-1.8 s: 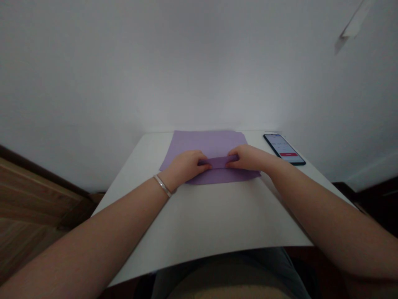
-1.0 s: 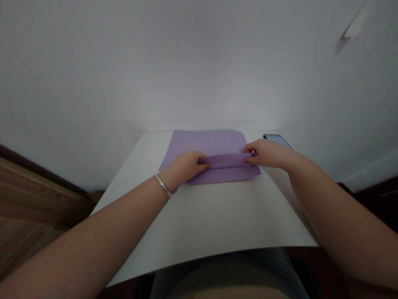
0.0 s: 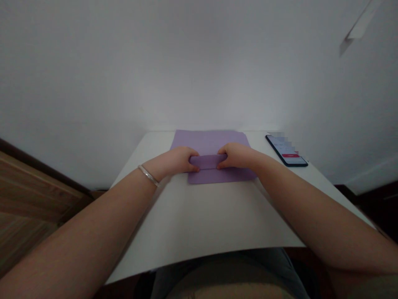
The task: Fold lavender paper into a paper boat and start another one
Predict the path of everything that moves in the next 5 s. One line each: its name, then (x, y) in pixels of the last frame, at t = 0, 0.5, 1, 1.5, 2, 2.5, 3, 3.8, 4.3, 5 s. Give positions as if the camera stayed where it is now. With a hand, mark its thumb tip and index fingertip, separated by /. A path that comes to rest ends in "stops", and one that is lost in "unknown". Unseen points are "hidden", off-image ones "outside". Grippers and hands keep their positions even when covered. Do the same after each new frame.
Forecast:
left hand: (196, 169)/(198, 167) (193, 170)/(195, 168) (188, 169)/(195, 164) (213, 164)/(218, 143) (210, 167)/(213, 147) (210, 166)/(214, 151) (207, 168)/(223, 160) (206, 166)/(221, 155) stops

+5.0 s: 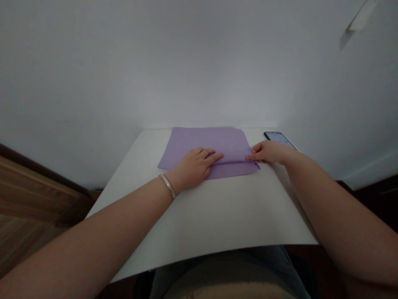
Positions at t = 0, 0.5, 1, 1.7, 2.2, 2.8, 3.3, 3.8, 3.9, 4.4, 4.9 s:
left hand: (210, 166)/(223, 155) (211, 165)/(222, 156) (215, 167)/(223, 157) (215, 165)/(222, 154) (218, 172)/(226, 157) (220, 179)/(225, 159) (221, 175)/(224, 162) (210, 167)/(209, 170) (204, 167)/(202, 169) (193, 169)/(194, 175) (198, 163)/(195, 166)
right hand: (245, 159)/(259, 162) (246, 159)/(257, 162) (248, 160)/(257, 162) (239, 164)/(233, 160) (239, 164)/(231, 161) (238, 164)/(232, 162) (235, 165)/(229, 164) (252, 162)/(252, 165) (256, 161)/(256, 164) (261, 162)/(262, 166) (248, 159)/(246, 160)

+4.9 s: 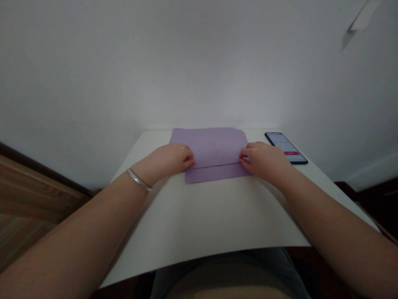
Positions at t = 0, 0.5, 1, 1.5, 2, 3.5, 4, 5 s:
left hand: (192, 163)/(190, 166) (205, 165)/(216, 166) (199, 168)/(206, 171) (188, 168)/(192, 174) (199, 166)/(208, 163) (189, 170)/(190, 172) (199, 165)/(209, 166) (199, 161)/(198, 163)
right hand: (243, 159)/(241, 160) (228, 164)/(217, 165) (246, 163)/(240, 165) (257, 163)/(257, 165) (229, 164)/(220, 163) (230, 168)/(222, 167) (226, 167)/(214, 166) (240, 153)/(240, 149)

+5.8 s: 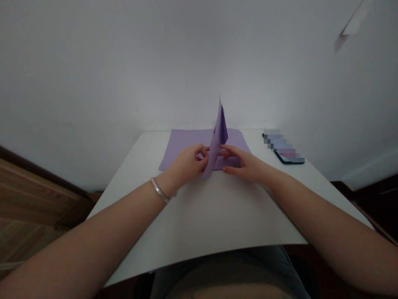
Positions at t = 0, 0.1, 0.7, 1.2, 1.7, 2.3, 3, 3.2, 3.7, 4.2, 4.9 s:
folded lavender paper: (217, 140) (215, 137) (215, 151) (220, 156) (220, 160) (219, 160) (220, 160) (220, 159) (220, 158) (221, 159) (217, 160)
left hand: (209, 158)/(208, 159) (213, 161)/(215, 159) (197, 152)/(183, 132) (200, 161)/(201, 162) (205, 169)/(211, 165) (208, 172)/(210, 168) (207, 167)/(202, 169) (207, 166)/(200, 168) (205, 164)/(200, 165) (207, 169)/(201, 169) (208, 167)/(203, 167)
right hand: (223, 170)/(218, 147) (221, 178)/(215, 146) (245, 159)/(227, 156) (241, 160)/(235, 156) (241, 151)/(235, 148) (228, 176)/(218, 165) (236, 167)/(237, 168) (238, 163)/(238, 165) (242, 161)/(240, 161) (238, 168)/(230, 164) (221, 167)/(222, 167)

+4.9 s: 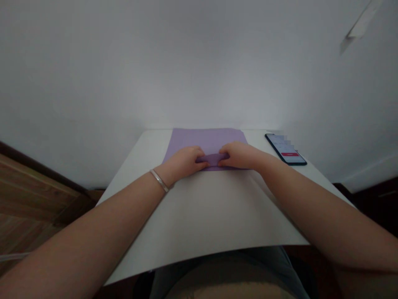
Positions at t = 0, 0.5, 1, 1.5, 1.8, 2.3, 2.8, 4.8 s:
left hand: (208, 164)/(204, 164) (203, 166)/(199, 162) (204, 167)/(201, 162) (196, 168)/(198, 165) (193, 169)/(198, 166) (205, 165)/(202, 157) (202, 165)/(200, 156) (218, 173)/(224, 170)
right hand: (221, 163)/(222, 164) (222, 165)/(221, 164) (209, 167)/(210, 163) (213, 169)/(211, 162) (214, 169)/(210, 162) (209, 167)/(209, 161) (226, 167)/(226, 162) unknown

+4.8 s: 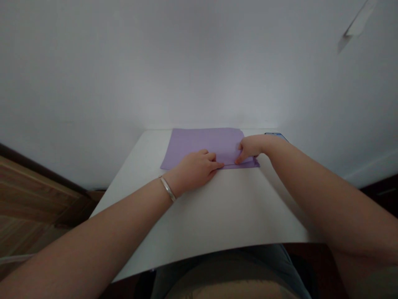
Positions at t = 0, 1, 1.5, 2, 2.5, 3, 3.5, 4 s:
folded lavender paper: (221, 157) (217, 155) (218, 153) (219, 156) (217, 153) (217, 151) (218, 147) (220, 147)
left hand: (218, 171)/(224, 168) (212, 167)/(220, 165) (212, 166)/(217, 167) (194, 168)/(187, 169) (208, 162)/(204, 159) (206, 159)/(206, 160) (209, 155)/(208, 156) (201, 150)/(199, 154)

